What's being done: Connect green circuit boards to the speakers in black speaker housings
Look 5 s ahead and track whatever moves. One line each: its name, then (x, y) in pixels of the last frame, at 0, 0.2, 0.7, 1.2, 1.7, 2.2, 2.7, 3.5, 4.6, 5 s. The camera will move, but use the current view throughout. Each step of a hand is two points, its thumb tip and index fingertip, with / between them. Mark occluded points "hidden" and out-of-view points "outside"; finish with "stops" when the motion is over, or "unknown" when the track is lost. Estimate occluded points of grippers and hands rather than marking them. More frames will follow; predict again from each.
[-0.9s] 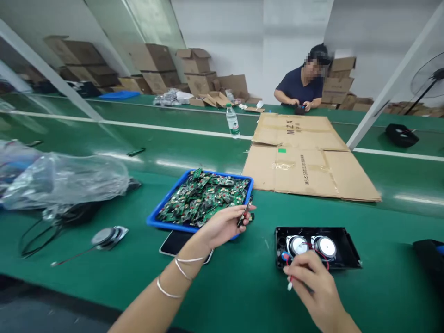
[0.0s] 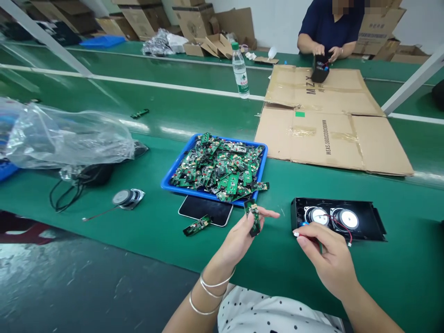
black speaker housing: (338, 220) (338, 220) (338, 220) (338, 220) (338, 220) (338, 220) (338, 220) (324, 218) (334, 226) (334, 226)
green circuit board: (253, 217) (254, 212) (256, 219) (270, 217) (275, 223) (273, 224) (274, 226) (260, 246) (301, 231) (305, 234)
left hand: (255, 211)/(268, 216) (258, 214)/(269, 210) (268, 217)/(267, 214) (272, 215)/(279, 205) (280, 225)/(287, 211) (278, 225)/(286, 211) (276, 231)/(287, 217) (273, 235)/(276, 230) (320, 231)/(322, 223) (316, 230)/(325, 229)
right hand: (300, 236)/(292, 239) (302, 232)/(295, 236) (317, 220)/(311, 222) (289, 226)/(286, 239) (293, 224)/(287, 233) (293, 227)/(287, 235) (291, 228)/(284, 235) (349, 239)/(344, 200) (326, 234)/(324, 240) (325, 233)/(324, 238)

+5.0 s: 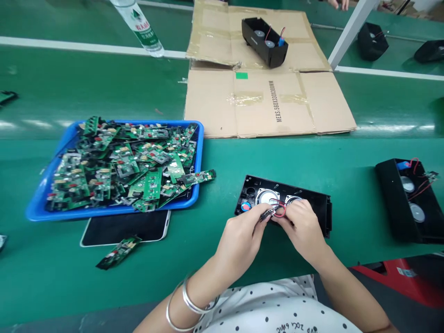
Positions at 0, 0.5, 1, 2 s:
green circuit board: (268, 213) (260, 219) (267, 211) (272, 205)
left hand: (264, 217)/(275, 212) (264, 221)/(270, 217) (266, 214)/(265, 202) (271, 211)/(277, 192)
right hand: (276, 214)/(277, 219) (271, 220)/(271, 213) (297, 212)/(293, 215) (283, 215)/(281, 223)

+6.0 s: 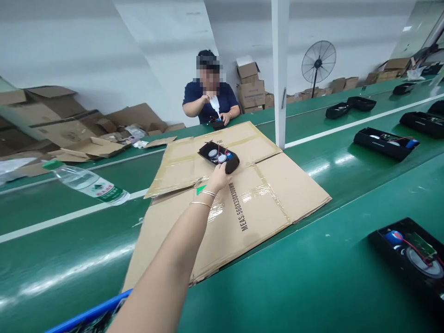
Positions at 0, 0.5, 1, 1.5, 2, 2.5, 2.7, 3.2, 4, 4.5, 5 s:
black speaker housing: (219, 156) (244, 290) outside outside stops
left hand: (233, 173)/(230, 165) outside outside outside unknown

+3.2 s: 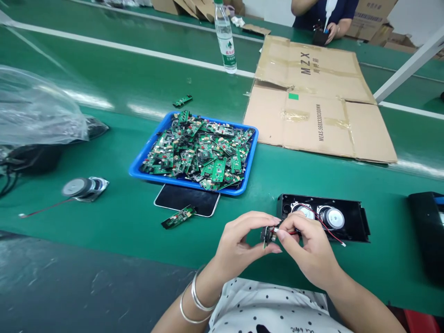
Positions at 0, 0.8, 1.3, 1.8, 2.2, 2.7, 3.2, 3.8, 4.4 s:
black speaker housing: (323, 218) (323, 218) (323, 218) (323, 218) (323, 218) (323, 218) (323, 218) (319, 218) (305, 219)
green circuit board: (270, 235) (270, 236) (277, 232) (288, 221) (291, 218) (290, 220) (289, 222) (254, 221) (299, 232)
left hand: (283, 255)/(279, 228) (280, 251)/(283, 227) (283, 248)/(289, 220) (283, 225)/(291, 217) (282, 222)/(291, 214) (289, 223)/(292, 215) (284, 222)/(290, 216) (264, 225)/(264, 214) (301, 235)/(298, 225)
right hand: (280, 230)/(283, 244) (277, 231)/(286, 245) (285, 226)/(281, 231) (301, 222)/(294, 226) (297, 219)/(294, 221) (298, 215)/(295, 223) (298, 219)/(294, 225) (330, 231)/(325, 199) (322, 248)/(324, 219)

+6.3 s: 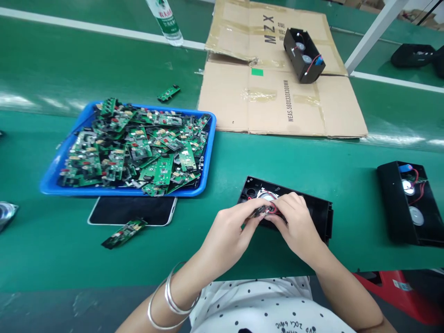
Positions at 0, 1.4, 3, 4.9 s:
green circuit board: (261, 212) (268, 205) (274, 214) hidden
left hand: (260, 214)/(272, 208) (270, 209)/(269, 193) (264, 196)/(256, 220) (166, 98)/(164, 97)
right hand: (267, 211)/(268, 211) (281, 215)/(276, 219) (319, 294)/(309, 251) (293, 86)/(296, 82)

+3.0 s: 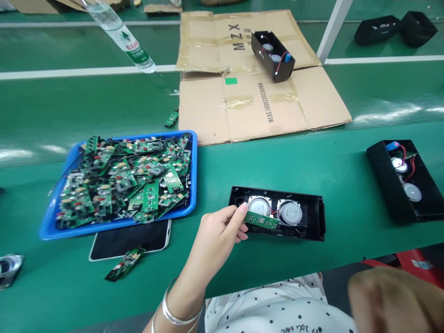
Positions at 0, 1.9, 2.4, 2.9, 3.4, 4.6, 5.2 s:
black speaker housing: (273, 56) (264, 53) (250, 117) (260, 145) (260, 226) (235, 235) (235, 235)
green circuit board: (171, 117) (171, 117) (162, 125) (159, 140) (156, 239) (169, 268) (179, 264)
left hand: (248, 205)/(246, 229) (143, 126)/(141, 125) (164, 120)/(159, 117) (147, 135)/(153, 133) (154, 249)/(150, 234) (160, 294)/(174, 251) (174, 287)/(182, 250)
right hand: (310, 297)/(298, 253) (268, 86)/(271, 81) (272, 135)/(259, 138) (274, 151)/(277, 158) (248, 237)/(250, 232) (169, 267)/(169, 272) (181, 267)/(175, 271)

